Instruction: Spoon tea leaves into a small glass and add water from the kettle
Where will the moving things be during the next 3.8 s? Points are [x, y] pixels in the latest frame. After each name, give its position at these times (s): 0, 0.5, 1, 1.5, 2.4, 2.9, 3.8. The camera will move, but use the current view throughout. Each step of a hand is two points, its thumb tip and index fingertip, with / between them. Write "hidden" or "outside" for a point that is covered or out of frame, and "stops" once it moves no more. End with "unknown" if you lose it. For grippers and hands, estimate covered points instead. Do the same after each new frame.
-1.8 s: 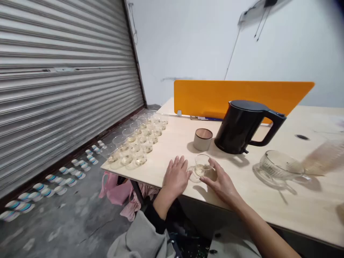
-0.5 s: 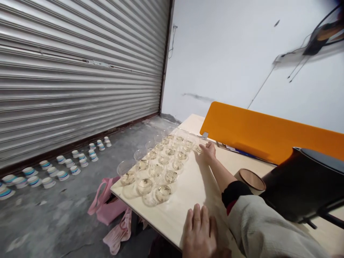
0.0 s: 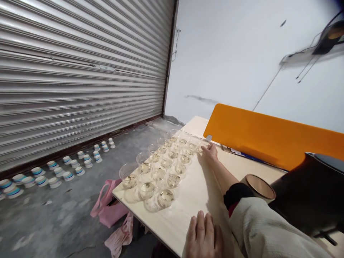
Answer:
clear plastic cup: hidden hidden hidden hidden hidden outside [267, 249]
left hand: [216, 237]/[216, 225] [225, 252]/[217, 225] outside/[218, 227] [215, 250]/[210, 228] outside/[229, 240] [232, 256]/[230, 241] outside/[231, 244]

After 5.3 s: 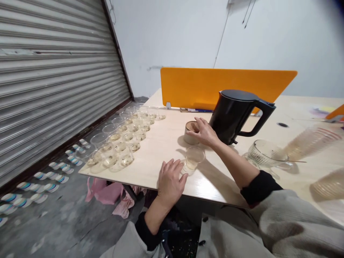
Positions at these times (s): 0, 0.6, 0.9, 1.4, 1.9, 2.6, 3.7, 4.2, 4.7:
beige ceramic tea canister: [191, 135] [191, 134] [191, 134] [216, 134] [199, 184] stops
round wooden lid: [192, 127] [192, 127] [192, 127] [224, 125] [203, 178] [201, 177] [236, 169] stops
long gold spoon: [289, 161] [289, 161] [289, 161] [289, 161] [289, 161] [289, 161] [289, 161] [277, 160] [234, 178]
left hand: [184, 174]/[185, 164] [192, 181]/[196, 168] [192, 180]/[194, 167] [185, 178]/[185, 167] [206, 197]/[192, 169] [203, 185]/[195, 166] [207, 195]/[191, 168] [208, 196]/[191, 168] [211, 198]/[191, 167]
right hand: [187, 132]/[194, 118] [186, 133]/[192, 120] [186, 132]/[192, 120] [212, 133]/[222, 112] [198, 188]/[202, 161] [191, 184]/[199, 160] [262, 173]/[268, 168] [283, 157]/[278, 159] [267, 202]/[258, 197]

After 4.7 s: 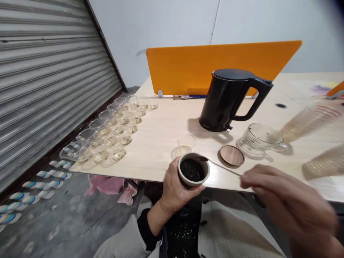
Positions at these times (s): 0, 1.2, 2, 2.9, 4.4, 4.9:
long gold spoon: [221, 167] [208, 171] [214, 155] [205, 138] [284, 143] [284, 143]
right hand: [256, 188]/[247, 184] [221, 171]/[213, 170] [230, 150]/[225, 151] [214, 135]/[210, 136] [269, 161]/[278, 153] [224, 160]/[227, 143]

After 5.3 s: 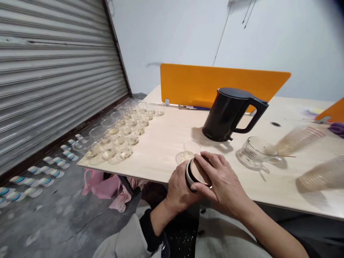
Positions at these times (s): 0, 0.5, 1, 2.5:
beige ceramic tea canister: [195, 178] [193, 178] [168, 141] [185, 125]
round wooden lid: [200, 172] [197, 174] [170, 130] [189, 115]
left hand: [206, 186]/[191, 162] [202, 183]/[191, 161] [176, 149]/[160, 130] [188, 130]/[185, 115]
right hand: [192, 184]/[193, 156] [191, 182]/[189, 157] [228, 168]/[221, 162] [193, 162]/[191, 150]

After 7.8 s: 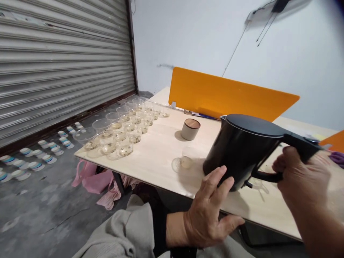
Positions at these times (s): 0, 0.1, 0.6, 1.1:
black electric kettle: [242, 152] [236, 146] [231, 130] [231, 131]
left hand: [242, 223]/[236, 178] [231, 222]/[233, 186] [170, 154]/[167, 142] [172, 144]/[172, 138]
right hand: [280, 148]/[291, 160] [272, 140]/[281, 150] [258, 123]/[262, 126] [256, 127]/[264, 129]

